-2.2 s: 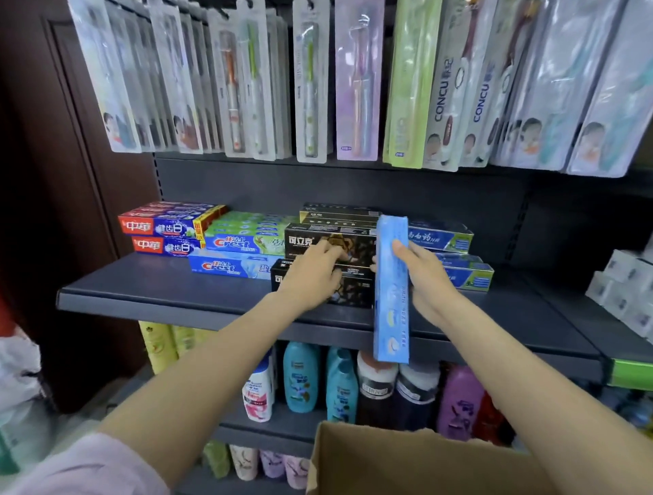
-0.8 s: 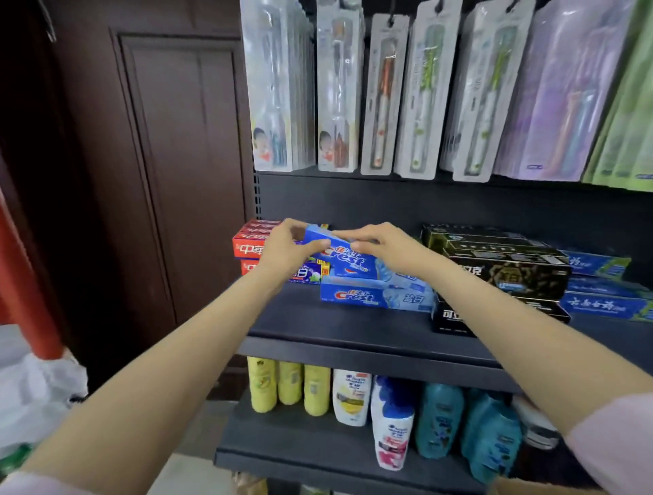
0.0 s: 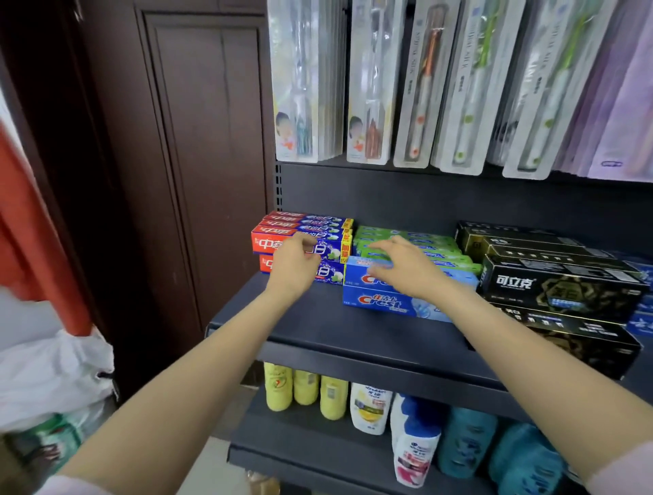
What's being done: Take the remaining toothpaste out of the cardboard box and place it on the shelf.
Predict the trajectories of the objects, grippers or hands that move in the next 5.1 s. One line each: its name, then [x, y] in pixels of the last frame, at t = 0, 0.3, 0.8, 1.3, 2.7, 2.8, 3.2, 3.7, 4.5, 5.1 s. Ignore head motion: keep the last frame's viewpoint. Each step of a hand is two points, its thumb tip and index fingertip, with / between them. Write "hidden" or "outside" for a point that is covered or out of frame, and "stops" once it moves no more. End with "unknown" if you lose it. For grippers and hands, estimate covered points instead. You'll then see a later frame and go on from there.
left hand: [312, 252]/[310, 239] [240, 213]/[241, 210] [258, 206]/[280, 227] [249, 206]/[270, 221] [253, 220]/[275, 231] [251, 218]/[275, 231] [246, 211]/[282, 232] [243, 198]/[277, 222] [273, 209]/[275, 203] [333, 269]/[341, 220]
right hand: [368, 266]/[369, 240] [305, 243]/[321, 211] [286, 236]/[314, 219] [287, 238]/[321, 218] [267, 228]/[299, 215] [267, 228]/[297, 215] [270, 226]/[299, 214] [286, 224]/[301, 215] [289, 217]/[297, 210] [383, 249]/[408, 240]

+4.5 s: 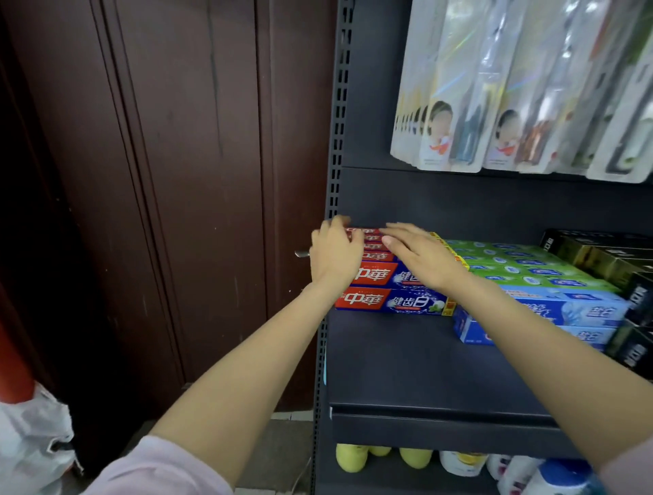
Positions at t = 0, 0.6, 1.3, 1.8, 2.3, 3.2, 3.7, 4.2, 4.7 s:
light blue Crest toothpaste box: [546, 309] [546, 309] [535, 304] [533, 304] [536, 304] [551, 310] stops
stack of black and gold toothpaste boxes: [617, 270] [617, 270] [617, 270] [617, 270] [617, 270] outside outside outside outside
left hand: [356, 227]/[348, 219] [439, 299]/[432, 236] [483, 275]/[487, 253] [464, 275]/[451, 270] [482, 288]/[484, 302] [613, 277]/[594, 261] outside/[641, 253] [611, 236]/[638, 245] outside/[631, 251]
right hand: [384, 238]/[379, 227] [502, 271]/[510, 255] [526, 305]/[516, 263] [534, 326]/[524, 264] [544, 337]/[527, 264] outside outside outside/[630, 243] outside

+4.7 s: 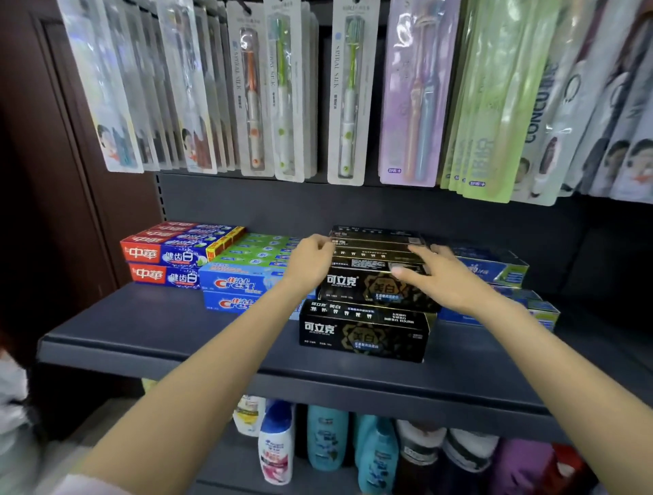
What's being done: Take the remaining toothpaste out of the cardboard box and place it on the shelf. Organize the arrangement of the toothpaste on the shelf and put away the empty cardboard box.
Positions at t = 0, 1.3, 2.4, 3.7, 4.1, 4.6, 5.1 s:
black and gold toothpaste box: [363, 333] [378, 335] stops
stack of black and gold toothpaste boxes: [380, 274] [378, 277] [376, 273] [394, 272] [394, 272] [394, 272] [389, 271]
dark blue and green toothpaste box: [485, 269] [485, 269] [485, 269] [463, 262] [461, 266] [496, 270] [489, 272]
left hand: [328, 241]/[331, 240] [365, 321]/[336, 315] [359, 339]/[366, 252] [495, 314]/[457, 288] [493, 313]/[456, 284] [468, 251]/[461, 242] [430, 253]/[420, 248]
right hand: [390, 269]/[406, 244] [390, 335]/[430, 267] [392, 332]/[418, 259] [481, 269]/[475, 248] [493, 262]/[485, 252] [457, 291]/[446, 275] [445, 299]/[430, 277]

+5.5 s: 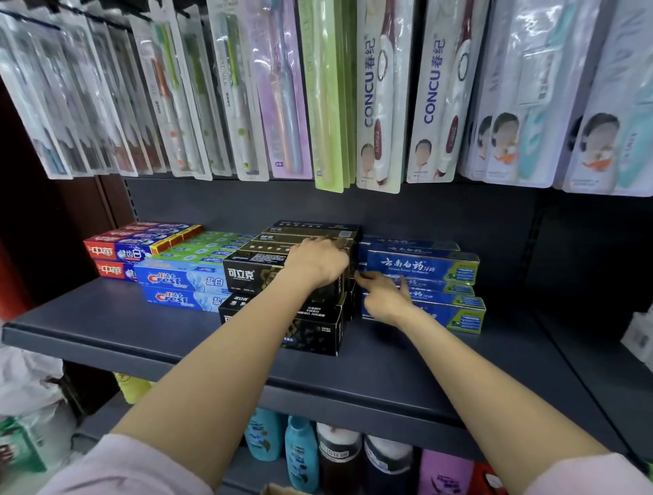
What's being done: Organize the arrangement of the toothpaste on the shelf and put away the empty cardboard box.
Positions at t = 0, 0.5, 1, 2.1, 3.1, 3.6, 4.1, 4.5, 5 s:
dark blue and green toothpaste box: [421, 266] [421, 266] [421, 266] [417, 268] [419, 263] [409, 264] stops
left hand: [337, 251]/[335, 248] [338, 241]/[337, 237] [332, 248]/[335, 238] [371, 266]/[372, 253] [399, 304]/[392, 274] [405, 310]/[402, 244] [394, 310]/[402, 244] [389, 312]/[398, 244] [400, 296]/[399, 276]
right hand: [377, 301]/[354, 270] [361, 301]/[337, 279] [342, 290]/[328, 278] [393, 296]/[397, 264] [418, 304]/[455, 273] [418, 307]/[452, 258] [428, 314]/[448, 243] [422, 316]/[430, 245] [434, 305]/[433, 272]

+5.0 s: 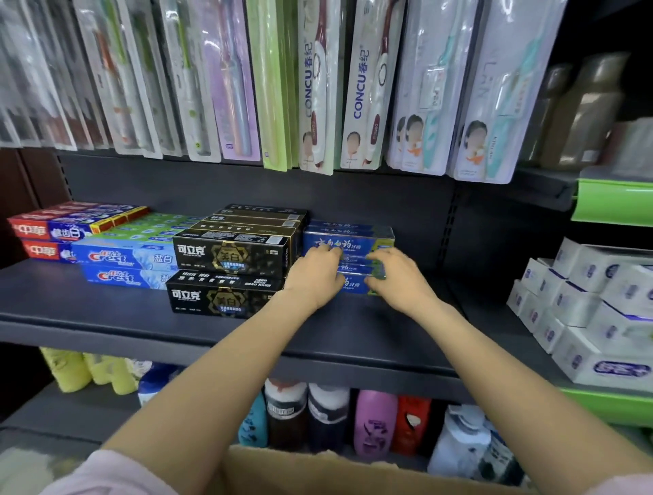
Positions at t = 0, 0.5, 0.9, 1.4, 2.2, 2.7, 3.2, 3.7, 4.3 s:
open brown cardboard box: [357, 475] [357, 475] [357, 475] outside hidden hidden hidden hidden hidden
left hand: [338, 270]/[338, 253] [263, 408]/[258, 415] outside outside unknown
right hand: [366, 277]/[367, 250] [296, 433]/[298, 412] outside outside unknown

